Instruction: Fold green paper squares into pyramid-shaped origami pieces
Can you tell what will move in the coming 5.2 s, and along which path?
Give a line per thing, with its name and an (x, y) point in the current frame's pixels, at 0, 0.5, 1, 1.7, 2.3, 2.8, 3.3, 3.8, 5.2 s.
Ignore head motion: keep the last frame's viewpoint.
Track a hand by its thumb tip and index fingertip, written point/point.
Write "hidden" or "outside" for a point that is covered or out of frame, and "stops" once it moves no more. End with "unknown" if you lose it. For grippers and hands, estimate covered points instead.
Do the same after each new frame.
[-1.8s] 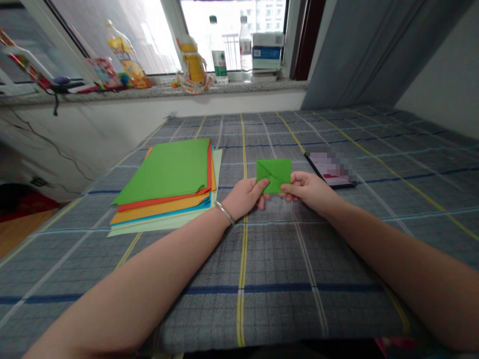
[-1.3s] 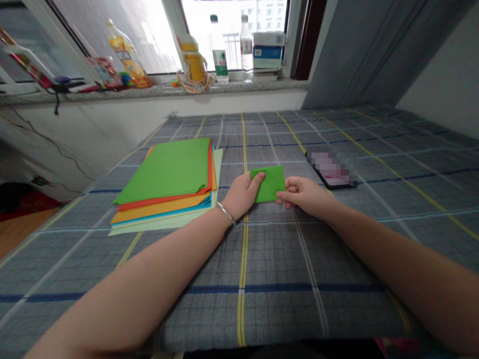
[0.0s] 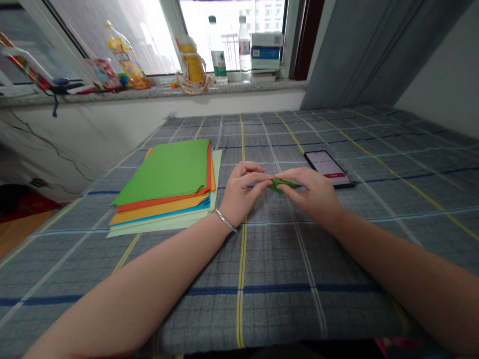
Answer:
folded green origami piece: (278, 184) (279, 186) (279, 188) (277, 186) (280, 180) (269, 174) (271, 172) (272, 172) (280, 187)
left hand: (271, 181)/(274, 178) (273, 183)/(275, 181) (262, 180)/(266, 182) (264, 183)/(262, 180) (255, 176)/(264, 170) (247, 174)/(250, 168) (242, 170)/(249, 163) (239, 170)/(250, 163) (281, 196)/(286, 180)
right hand: (278, 186)/(273, 181) (279, 186)/(273, 184) (283, 182)/(278, 175) (286, 175)/(290, 175) (302, 165)/(294, 164) (296, 166)/(297, 158) (301, 172)/(297, 159) (306, 170)/(300, 159) (285, 184)/(289, 191)

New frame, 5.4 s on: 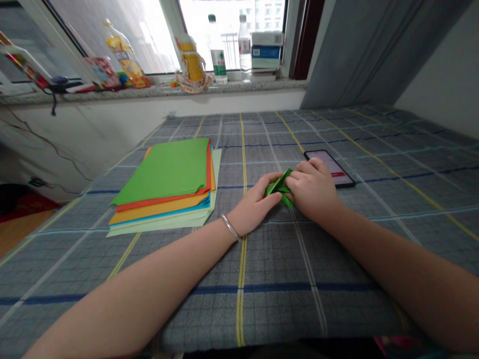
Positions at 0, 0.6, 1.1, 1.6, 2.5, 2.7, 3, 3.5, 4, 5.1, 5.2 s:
folded green origami piece: (281, 186) (273, 174) (270, 184) (275, 186) (277, 199) stops
left hand: (282, 195)/(287, 178) (247, 166)/(256, 164) (239, 161)/(247, 168) (263, 180)/(255, 180) (266, 202)/(254, 196) (266, 202)/(255, 196) (275, 204)/(262, 195) (270, 211)/(263, 193) (258, 212)/(257, 191) (269, 205)/(259, 189) (272, 213)/(265, 186)
right hand: (284, 184)/(288, 191) (285, 184)/(287, 176) (290, 177)/(291, 180) (292, 174)/(293, 179) (286, 204)/(294, 201) (283, 204)/(294, 201) (274, 209)/(290, 200) (282, 211)/(293, 196) (294, 211)/(301, 196) (295, 212)/(297, 205) (291, 209)/(292, 203)

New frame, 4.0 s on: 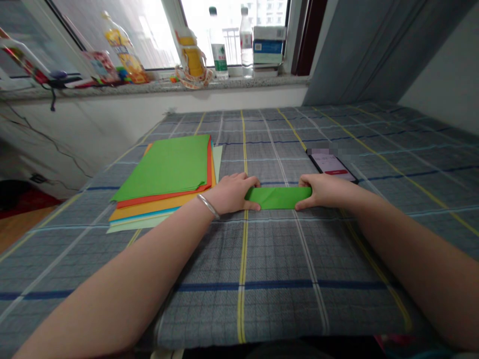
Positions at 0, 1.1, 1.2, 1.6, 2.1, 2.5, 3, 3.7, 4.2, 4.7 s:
folded green origami piece: (278, 197) (282, 198) (281, 196) (279, 194) (275, 184) (277, 190) (276, 196) (277, 200) stops
left hand: (259, 210)/(258, 188) (270, 203)/(260, 186) (274, 210)/(266, 183) (273, 208)/(272, 179) (265, 191)/(261, 171) (270, 197)/(269, 197) (264, 198)/(268, 201) (264, 202)/(267, 207) stops
right hand: (295, 208)/(303, 193) (297, 209)/(298, 202) (292, 207)/(294, 201) (293, 198)/(280, 181) (294, 202)/(281, 180) (288, 194)/(278, 195) (288, 197)/(279, 202) (289, 205)/(283, 207) (289, 207)/(285, 211) (292, 201)/(286, 208)

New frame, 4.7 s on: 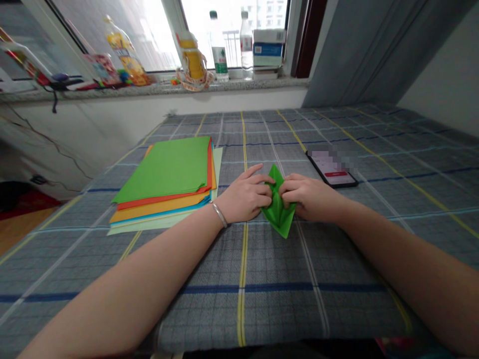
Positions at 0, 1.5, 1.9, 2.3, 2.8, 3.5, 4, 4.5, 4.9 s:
folded green origami piece: (278, 201) (282, 170) (297, 146) (298, 143) stops
green paper square: (171, 168) (171, 168) (171, 168) (171, 168) (171, 168) (168, 167) (168, 168) (178, 170) (216, 175)
left hand: (265, 202)/(265, 208) (246, 179)/(254, 175) (248, 182)/(256, 180) (249, 185)/(256, 183) (252, 188)/(260, 181) (211, 181)/(201, 183) (203, 180)/(206, 184) (225, 177)/(219, 178) (267, 194)/(257, 192)
right hand: (292, 203)/(287, 210) (291, 178)/(301, 183) (307, 149)/(311, 151) (305, 148)/(311, 150) (304, 150)/(311, 139) (286, 196)/(286, 188) (287, 197)/(286, 188) (288, 191)/(288, 185) (275, 195)/(266, 178)

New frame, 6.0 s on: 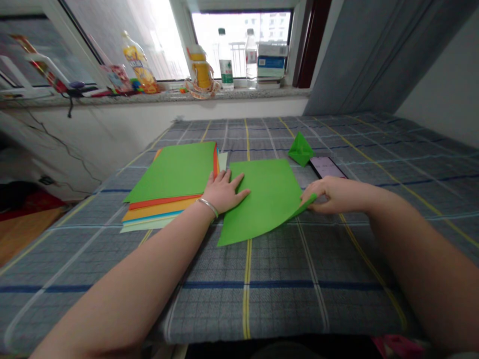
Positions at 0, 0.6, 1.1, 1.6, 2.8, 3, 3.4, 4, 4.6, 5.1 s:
green paper square: (263, 197) (271, 201) (275, 203) (277, 195) stops
left hand: (250, 189)/(243, 174) (257, 201)/(252, 178) (251, 183)/(253, 183) (248, 169)/(248, 171) (254, 186)/(233, 163) (255, 186)/(227, 165) (252, 195)/(238, 166) (248, 184)/(243, 171) (248, 179)/(245, 168) (247, 174)/(244, 168)
right hand: (311, 209)/(302, 212) (311, 213)/(299, 212) (297, 193)/(302, 195) (297, 183)/(302, 184) (297, 182)/(305, 183) (297, 183)/(305, 184) (297, 181)/(307, 182) (297, 178)/(301, 166) (300, 174)/(300, 173) (306, 168)/(308, 169)

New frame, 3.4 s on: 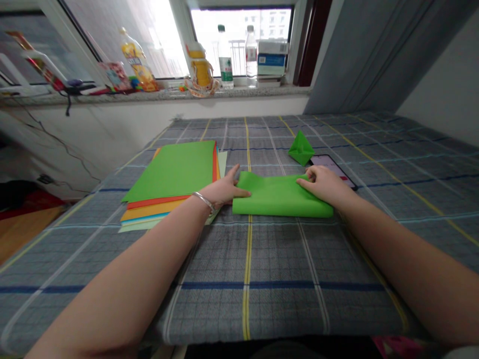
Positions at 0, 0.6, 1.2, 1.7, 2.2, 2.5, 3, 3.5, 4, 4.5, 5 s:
left hand: (252, 194)/(238, 165) (248, 183)/(243, 170) (248, 178)/(246, 167) (247, 173)/(244, 167) (246, 170)/(244, 170) (244, 170)/(244, 162) (244, 169)/(243, 167) (245, 170)/(244, 169) (245, 176)/(245, 175) (246, 184)/(248, 183) (245, 185)/(248, 184)
right hand: (297, 181)/(308, 182) (297, 177)/(301, 166) (301, 173)/(301, 172) (307, 167)/(309, 168) (312, 162)/(310, 171) (312, 163)/(309, 164) (312, 163)/(310, 162) (310, 165)/(309, 164) (303, 172)/(303, 172) (300, 180)/(299, 181) (299, 182)/(298, 182)

